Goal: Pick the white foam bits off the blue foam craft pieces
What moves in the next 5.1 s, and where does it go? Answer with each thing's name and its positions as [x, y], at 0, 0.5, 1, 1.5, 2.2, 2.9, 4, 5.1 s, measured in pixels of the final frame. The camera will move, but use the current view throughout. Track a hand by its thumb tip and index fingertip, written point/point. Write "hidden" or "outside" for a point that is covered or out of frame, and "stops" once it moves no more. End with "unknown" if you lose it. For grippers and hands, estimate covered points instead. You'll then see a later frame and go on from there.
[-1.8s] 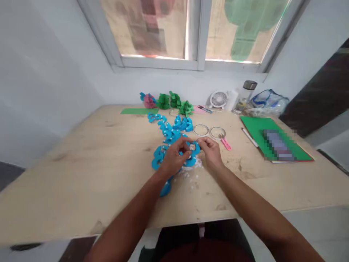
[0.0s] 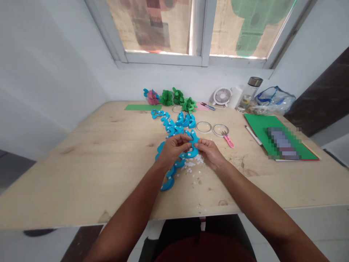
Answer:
blue curved foam craft piece: [193, 145] [192, 143] [191, 142] [195, 137] [195, 136] [194, 136] [194, 135] [199, 133]
right hand: [193, 144]/[197, 148] [195, 141]/[194, 146] [192, 144]/[192, 147] [197, 140]/[197, 144] [198, 138]/[197, 144] [195, 140]/[195, 143] [194, 142]/[196, 145] [197, 139]/[196, 141]

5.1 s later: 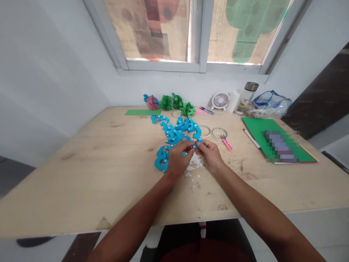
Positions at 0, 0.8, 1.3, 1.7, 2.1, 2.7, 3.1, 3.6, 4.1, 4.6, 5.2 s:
blue curved foam craft piece: [197, 137] [196, 138] [193, 140] [190, 142] [191, 145] [189, 147] [187, 149] [191, 154] stops
left hand: [194, 150]/[196, 145] [194, 149]/[193, 152] [191, 142]/[192, 144] [188, 144]/[187, 147] [189, 144]/[189, 145] [188, 142]/[188, 141] [186, 143]/[186, 145] [192, 149]/[193, 148] stops
right hand: [196, 143]/[195, 145] [196, 142]/[196, 147] [193, 145]/[193, 148] [191, 148]/[191, 153] [193, 146]/[193, 151] [191, 149]/[191, 154] [194, 147]/[191, 147] [195, 147]/[192, 146] [196, 147]/[193, 148] [196, 147]/[192, 146] [196, 146]/[194, 150]

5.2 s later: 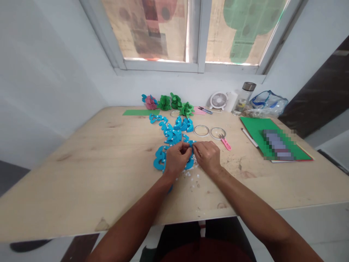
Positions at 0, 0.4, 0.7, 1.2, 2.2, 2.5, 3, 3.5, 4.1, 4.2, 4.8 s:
blue curved foam craft piece: [191, 154] [191, 153] [189, 148] [187, 146] [187, 141] [188, 142] [189, 142] [189, 142] stops
left hand: [191, 149]/[192, 150] [191, 149]/[193, 150] [189, 147]/[188, 145] [186, 142]/[185, 140] [188, 144]/[186, 143] unknown
right hand: [195, 146]/[193, 149] [196, 146]/[194, 149] [200, 145]/[199, 148] [188, 153]/[190, 157] [195, 148]/[192, 146] [193, 148]/[190, 146] [193, 149]/[192, 150] [193, 149]/[191, 149] [193, 149]/[192, 151] [193, 149]/[192, 151] [197, 149]/[196, 151]

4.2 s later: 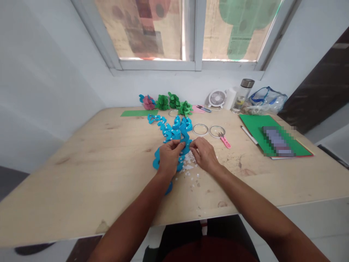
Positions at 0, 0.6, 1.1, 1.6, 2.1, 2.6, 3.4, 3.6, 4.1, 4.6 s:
blue curved foam craft piece: [186, 141] [185, 142] [186, 142] [188, 141] [193, 137] [195, 136] stops
left hand: [186, 144]/[185, 147] [185, 142]/[182, 144] [186, 142]/[183, 143] [189, 144]/[187, 144] [191, 146]/[190, 145] [192, 145]/[191, 144] [193, 149]/[192, 141] stops

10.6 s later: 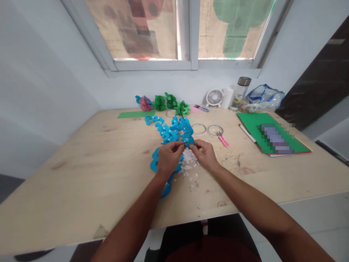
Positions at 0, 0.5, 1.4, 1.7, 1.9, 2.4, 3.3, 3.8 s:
blue curved foam craft piece: [188, 137] [188, 137] [187, 136] [187, 137] [190, 137] [195, 133] [193, 135] [191, 136]
left hand: [184, 145]/[186, 146] [183, 146]/[185, 146] [184, 146]/[187, 148] [183, 148]/[185, 149] [183, 148]/[184, 151] [187, 156]/[190, 159] [152, 146]/[152, 148] [154, 162]/[151, 167]

